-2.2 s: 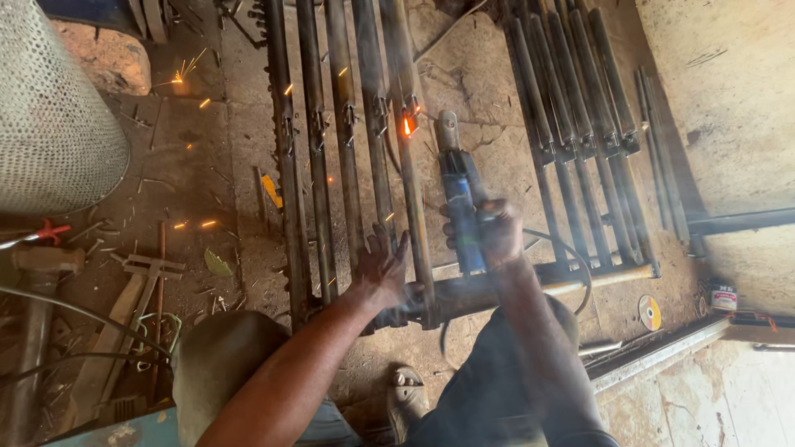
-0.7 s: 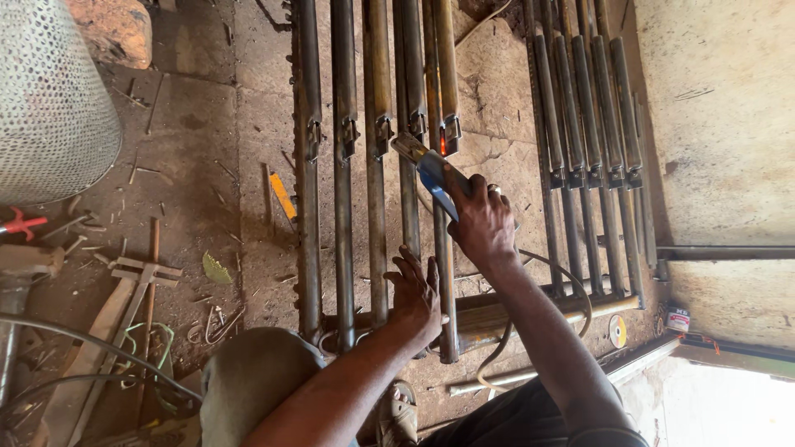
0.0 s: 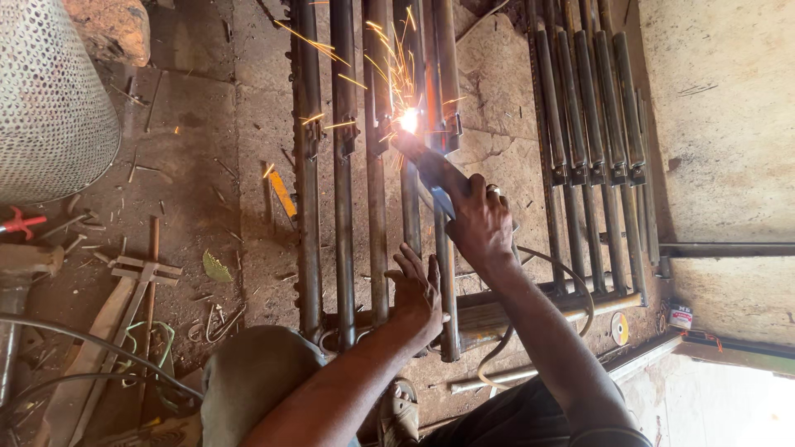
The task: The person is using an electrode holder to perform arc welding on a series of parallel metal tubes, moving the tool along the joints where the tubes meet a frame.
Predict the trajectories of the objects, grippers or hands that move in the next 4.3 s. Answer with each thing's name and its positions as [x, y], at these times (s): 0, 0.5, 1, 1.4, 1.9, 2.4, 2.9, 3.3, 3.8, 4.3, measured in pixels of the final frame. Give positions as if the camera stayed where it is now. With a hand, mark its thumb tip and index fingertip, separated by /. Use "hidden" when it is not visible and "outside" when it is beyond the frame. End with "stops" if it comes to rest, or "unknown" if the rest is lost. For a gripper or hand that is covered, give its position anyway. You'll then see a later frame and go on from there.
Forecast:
blue electrode holder: [436, 173] [437, 174] [435, 178] [433, 178] [435, 182] [433, 181] [434, 187] stops
left hand: [449, 315]/[429, 252] [447, 314]/[429, 252] [449, 317]/[428, 252] [448, 314]/[428, 249] [447, 316]/[426, 252] [447, 319]/[425, 253] [445, 318]/[426, 255] [444, 318]/[423, 253] [444, 320]/[423, 256] [443, 317]/[409, 265]
right hand: [459, 224]/[450, 166] [456, 224]/[441, 179] [453, 228]/[444, 172] [450, 198]/[458, 189] [451, 218]/[446, 175] [454, 226]/[446, 174] [452, 228]/[448, 183] [454, 217]/[449, 172] [453, 234]/[450, 195] [441, 242]/[448, 184]

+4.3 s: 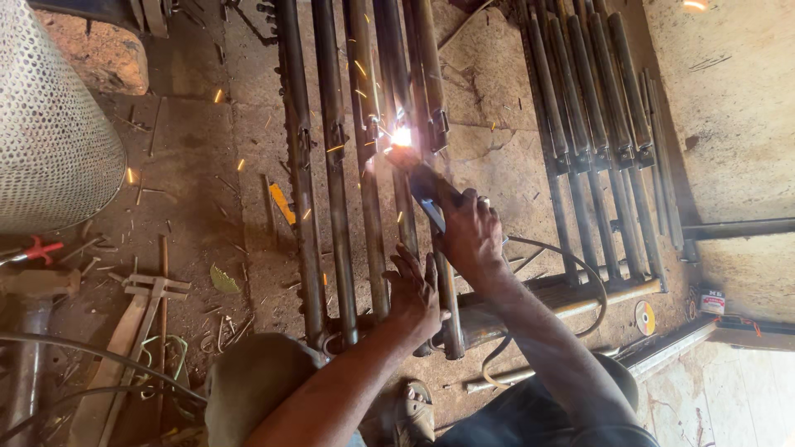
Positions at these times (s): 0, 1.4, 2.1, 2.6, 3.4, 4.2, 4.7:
blue electrode holder: [427, 187] [619, 291] [624, 371] [586, 349] [534, 330] [494, 344] [594, 316]
welding electrode rod: hidden [491, 279] [441, 275] [480, 267] [509, 247] [400, 232] hidden
left hand: [447, 314]/[409, 264] [450, 311]/[444, 280] [399, 289]/[394, 293] [430, 286]/[418, 287] [538, 287]/[533, 288] [517, 293]/[513, 287] outside
right hand: [439, 238]/[442, 180] [631, 332]/[602, 296] [630, 425]/[596, 368] [563, 369]/[568, 347] [525, 367]/[518, 337] [491, 389]/[475, 361] [618, 346]/[565, 312]

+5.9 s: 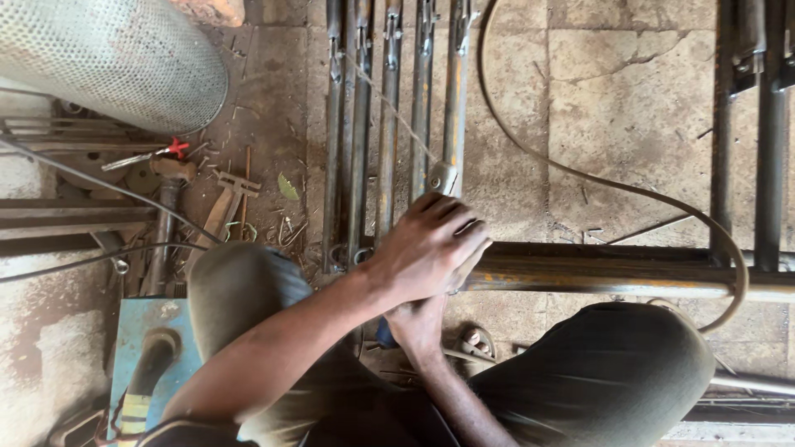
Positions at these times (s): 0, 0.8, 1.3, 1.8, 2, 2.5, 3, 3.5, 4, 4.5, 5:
blue electrode holder: [420, 242] [417, 242] [413, 241] [406, 230] [413, 219] [405, 212] [411, 218] [409, 222] [411, 242] [403, 245] [411, 271]
welding electrode rod: [391, 109] [389, 115] [388, 112] [375, 107] [386, 94] [370, 92] [378, 94] [373, 100] [386, 111] [378, 113] [390, 140]
left hand: [476, 251]/[481, 230] [486, 305]/[508, 269] [487, 286]/[478, 296] [485, 283]/[477, 288] [488, 273]/[478, 273] [490, 272]/[480, 268] [489, 272]/[483, 279] [484, 280]/[477, 272] [486, 303]/[479, 284] [490, 314]/[483, 284] [495, 335]/[499, 292]
right hand: [390, 283]/[413, 258] [384, 287]/[411, 259] [384, 289]/[413, 259] [385, 298]/[416, 265] [388, 306]/[418, 272] [386, 311]/[419, 276] [384, 311]/[420, 273] [381, 307]/[419, 266] [383, 285]/[420, 247] [387, 279]/[424, 243] [386, 274]/[424, 239]

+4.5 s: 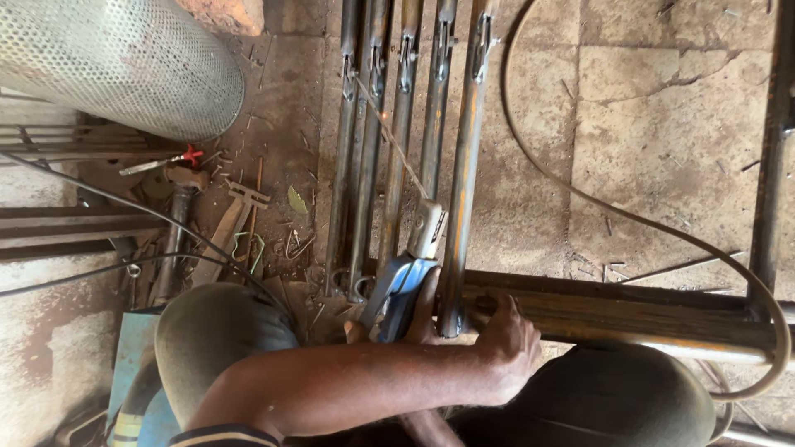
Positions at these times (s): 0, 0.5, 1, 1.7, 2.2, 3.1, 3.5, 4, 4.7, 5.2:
blue electrode holder: [409, 276] [414, 304] [431, 309] [428, 299] [426, 297] stops
welding electrode rod: [391, 138] [403, 165] [408, 153] [405, 148] [411, 150] [401, 149] stops
left hand: [494, 357]/[489, 323] [497, 381]/[506, 334] [507, 395]/[514, 345] [509, 403]/[499, 373] [502, 407]/[493, 376] [498, 409]/[490, 374] [501, 410]/[486, 375] [498, 407]/[485, 377] [497, 407]/[481, 372] [498, 401]/[491, 367]
right hand: [388, 310]/[432, 274] [388, 305]/[432, 270] [385, 304]/[430, 269] [384, 306]/[433, 272] [385, 309]/[437, 274] [385, 315]/[444, 281] [384, 316]/[445, 284] [385, 320]/[449, 286] [385, 323]/[453, 291] [386, 328]/[456, 298]

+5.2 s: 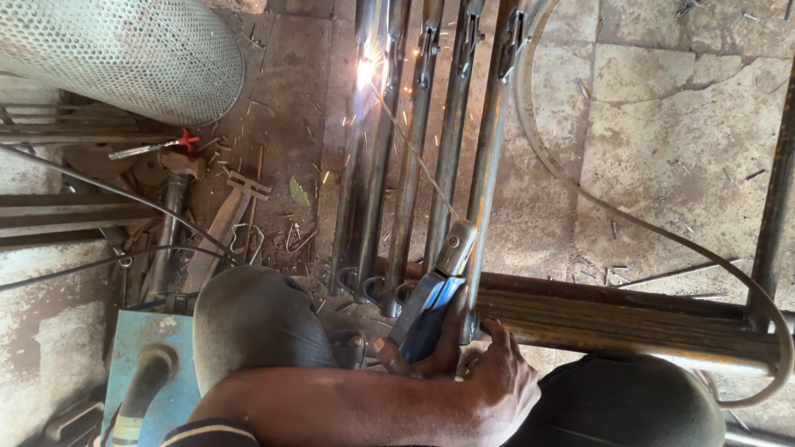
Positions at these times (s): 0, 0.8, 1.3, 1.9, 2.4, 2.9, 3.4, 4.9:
blue electrode holder: [434, 294] [436, 292] [435, 291] [434, 292] [432, 291] [432, 291] [430, 292] [438, 279]
welding electrode rod: [414, 150] [413, 152] [413, 151] [412, 154] [411, 157] [410, 158] [410, 160] [436, 135]
left hand: [507, 407]/[499, 372] [495, 404]/[492, 370] [500, 407]/[495, 371] [493, 399]/[489, 364] [496, 402]/[489, 367] [484, 405]/[487, 363] [485, 405]/[489, 364] [473, 415]/[490, 370]
right hand: [396, 333]/[465, 301] [395, 340]/[469, 310] [395, 341]/[472, 313] [394, 342]/[474, 315] [394, 343]/[477, 318] [394, 344]/[480, 322] [393, 344]/[481, 325] [399, 347]/[495, 339]

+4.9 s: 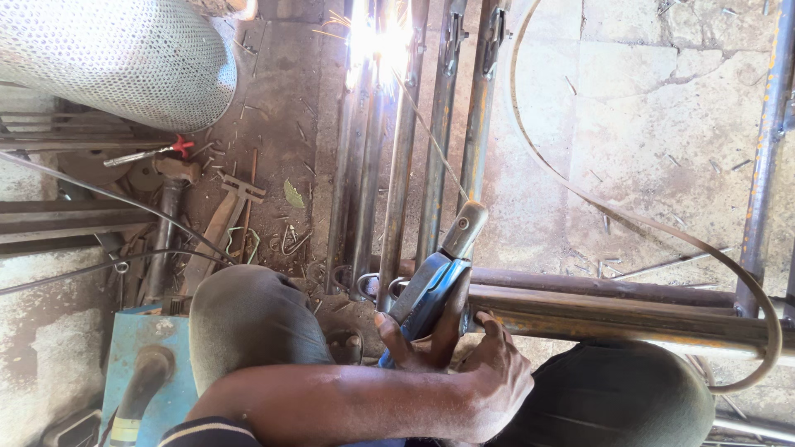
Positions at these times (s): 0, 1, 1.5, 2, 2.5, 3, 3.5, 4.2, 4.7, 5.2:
left hand: [474, 411]/[490, 366] [489, 396]/[490, 362] [484, 398]/[488, 359] [481, 402]/[490, 361] [483, 398]/[487, 359] [486, 397]/[486, 360] [487, 397]/[487, 360] [493, 386]/[491, 357] stops
right hand: [398, 345]/[494, 336] [388, 324]/[469, 288] [391, 335]/[472, 297] [394, 347]/[483, 327] [387, 331]/[475, 294] [388, 333]/[466, 293] [390, 329]/[469, 293] [387, 329]/[469, 288] [391, 327]/[470, 290] [396, 331]/[482, 300]

